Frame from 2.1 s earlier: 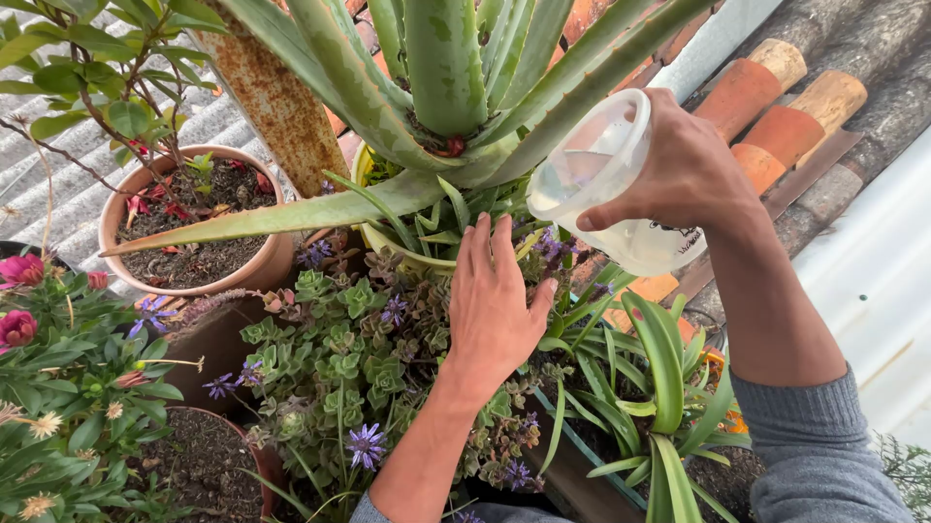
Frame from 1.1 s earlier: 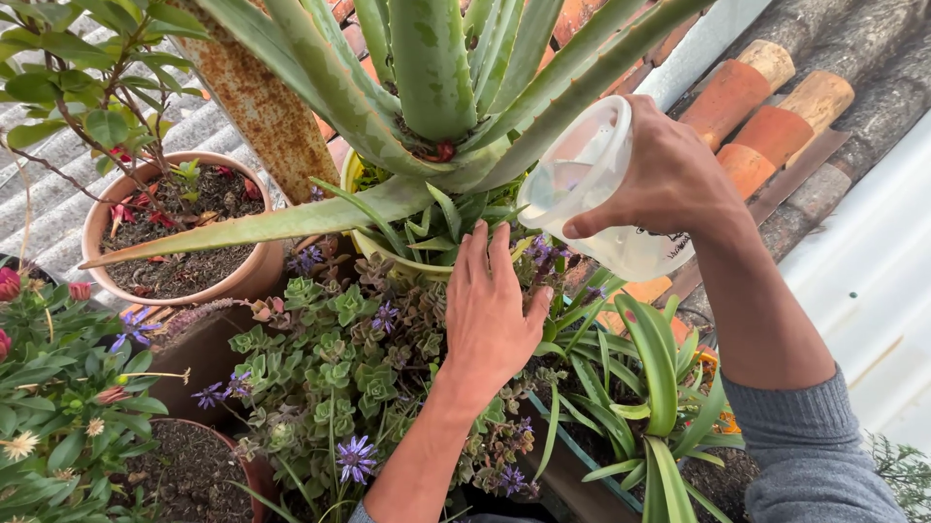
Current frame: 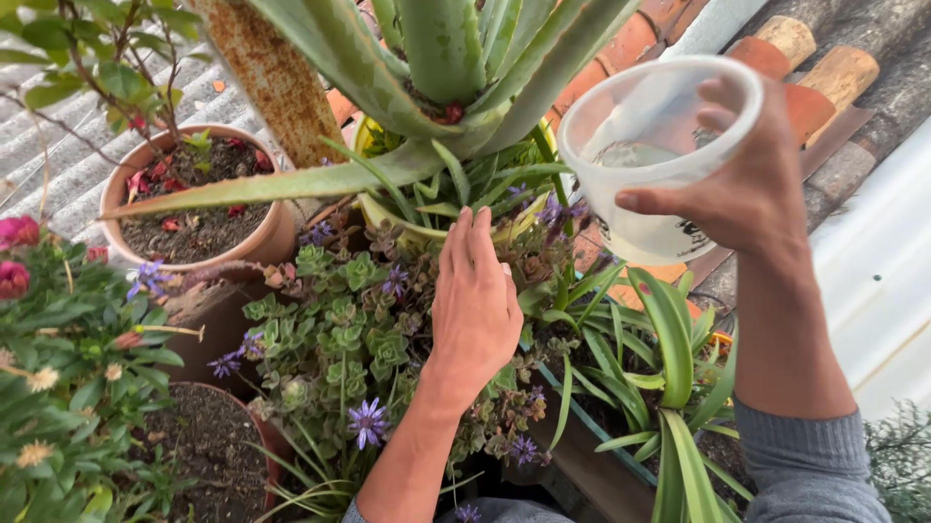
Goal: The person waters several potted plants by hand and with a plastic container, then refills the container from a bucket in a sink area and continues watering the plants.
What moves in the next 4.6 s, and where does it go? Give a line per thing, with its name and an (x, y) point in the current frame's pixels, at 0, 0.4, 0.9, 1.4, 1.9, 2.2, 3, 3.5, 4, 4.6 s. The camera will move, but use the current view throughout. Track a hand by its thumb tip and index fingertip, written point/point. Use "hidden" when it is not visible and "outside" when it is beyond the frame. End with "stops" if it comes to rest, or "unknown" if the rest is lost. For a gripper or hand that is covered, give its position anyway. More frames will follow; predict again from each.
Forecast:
clear plastic container: (658, 157) (675, 212) (555, 349) (493, 316) (476, 302) (474, 300) (467, 304) (462, 310) stops
left hand: (502, 268)/(478, 210) (465, 313)/(432, 258) (426, 390)/(376, 330) (416, 396)/(370, 348) (412, 385)/(371, 339) (410, 381)/(369, 337) (403, 382)/(366, 339) (395, 387)/(364, 343) (397, 391)/(366, 344) (401, 392)/(372, 348)
right hand: (623, 202)/(692, 82) (645, 288)/(743, 143) (555, 436)/(572, 261) (478, 370)/(496, 231) (456, 355)/(471, 221) (455, 351)/(472, 215) (448, 358)/(459, 221) (440, 362)/(457, 224) stops

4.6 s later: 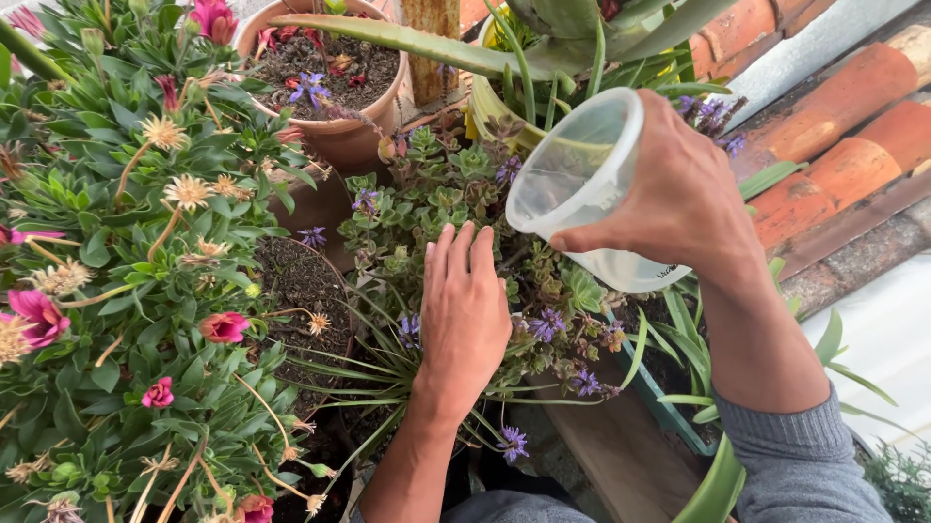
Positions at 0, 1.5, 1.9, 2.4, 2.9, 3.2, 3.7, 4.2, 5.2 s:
clear plastic container: (594, 189) (884, 359) (783, 389) (586, 428) (501, 421) (490, 417) (484, 411) (478, 407) (489, 407)
left hand: (498, 280)/(482, 228) (634, 372)/(639, 332) (620, 403)/(622, 364) (462, 455)/(453, 421) (377, 476)/(359, 440) (402, 465)/(383, 429) (400, 454)/(385, 418) (396, 446)/(383, 413) (383, 448)/(379, 423)
right hand: (559, 239)/(619, 99) (821, 424)/outside (751, 467)/(852, 324) (579, 508)/(620, 349) (494, 482)/(506, 342) (479, 473)/(509, 325) (461, 468)/(487, 318) (457, 465)/(467, 319) (466, 458)/(520, 313)

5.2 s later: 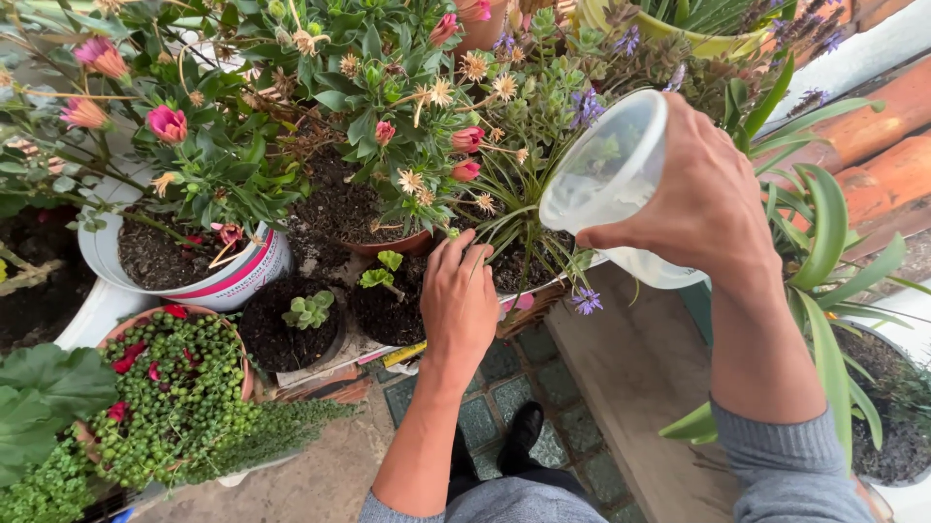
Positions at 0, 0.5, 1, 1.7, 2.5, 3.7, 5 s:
clear plastic container: (618, 183) (625, 225) (558, 262) (460, 301) (439, 288) (381, 359) (283, 310)
left hand: (486, 269)/(484, 248) (480, 281)/(481, 255) (453, 308)/(448, 282) (386, 345)/(347, 308) (382, 325)/(362, 287) (343, 356)/(326, 329) (261, 376)/(245, 350)
right hand: (587, 235)/(663, 90) (583, 279)/(671, 142) (539, 333)/(583, 182) (452, 366)/(460, 215) (407, 346)/(440, 205) (376, 430)/(398, 274) (258, 361)/(262, 225)

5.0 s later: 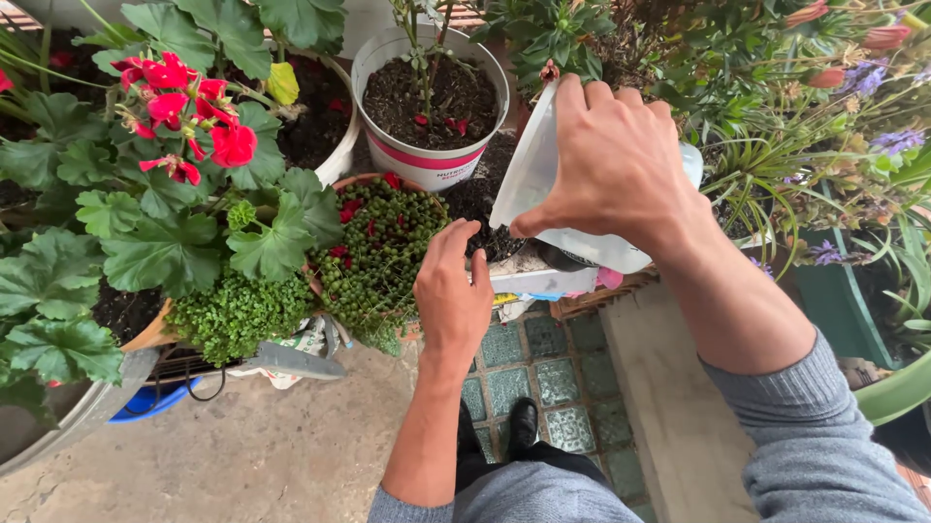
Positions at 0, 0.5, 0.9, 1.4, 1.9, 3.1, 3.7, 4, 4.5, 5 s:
clear plastic container: (567, 182) (560, 170) (562, 166) (592, 203) (570, 323) outside outside outside hidden hidden
left hand: (479, 252)/(473, 224) (482, 252)/(471, 219) (482, 251)/(473, 219) (499, 258)/(490, 231) (484, 337)/(473, 308) outside outside outside outside unknown
right hand: (523, 226)/(578, 96) (515, 221)/(570, 71) (515, 217)/(574, 61) (556, 277)/(621, 106) (580, 415)/(601, 237) outside outside outside unknown

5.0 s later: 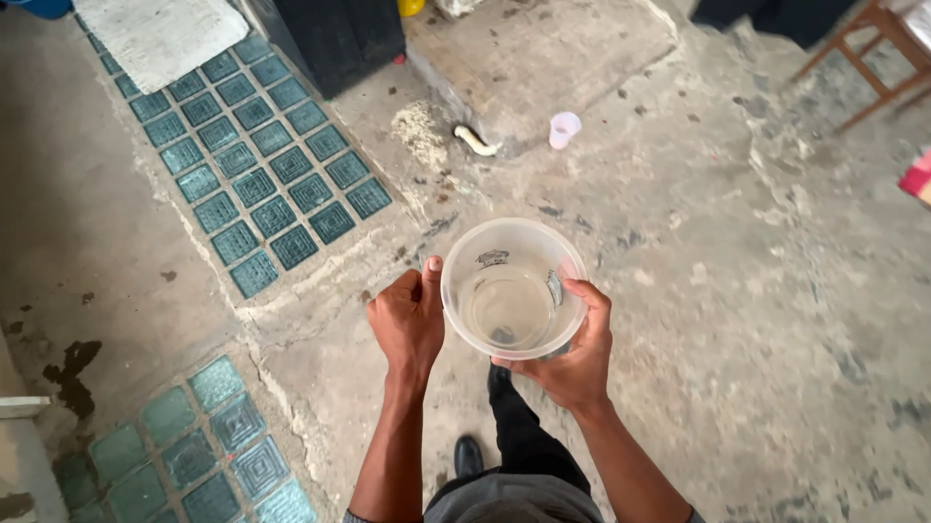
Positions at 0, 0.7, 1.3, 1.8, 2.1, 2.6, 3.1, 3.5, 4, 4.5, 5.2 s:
clear plastic container: (514, 291) (499, 11) outside outside outside outside outside outside outside outside outside
left hand: (433, 259)/(423, 309) (432, 9)/(435, 47) outside outside outside outside outside outside outside outside outside
right hand: (498, 360)/(568, 280) (493, 59)/outside outside outside outside outside outside outside outside outside outside

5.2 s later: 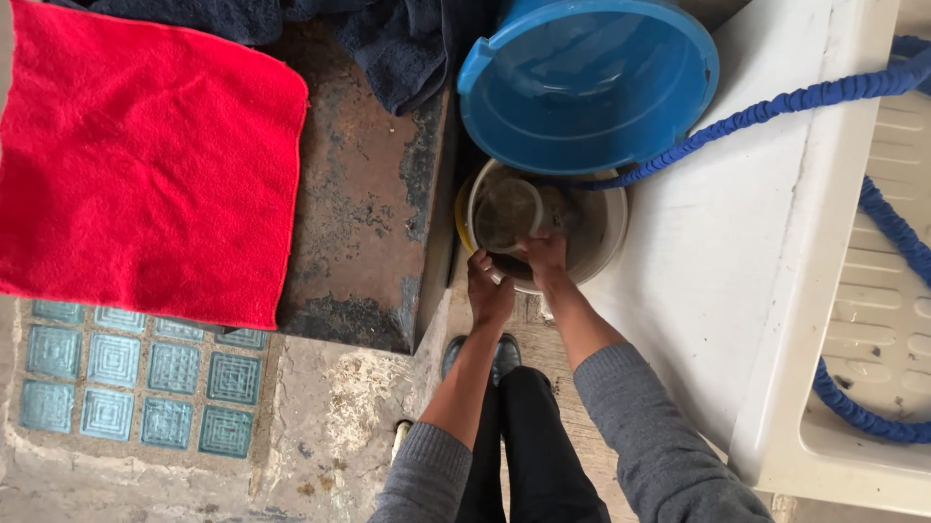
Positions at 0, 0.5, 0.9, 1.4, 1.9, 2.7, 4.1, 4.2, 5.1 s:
clear plastic container: (515, 215) (535, 233) (567, 260) (558, 316) outside outside outside outside outside
left hand: (508, 278)/(483, 249) (515, 289)/(492, 255) (530, 296)/(491, 262) (479, 365)/(458, 356) outside outside outside outside outside
right hand: (519, 237)/(526, 240) (555, 264)/(565, 263) (591, 296)/(599, 291) (624, 369)/(616, 332) outside outside outside outside outside

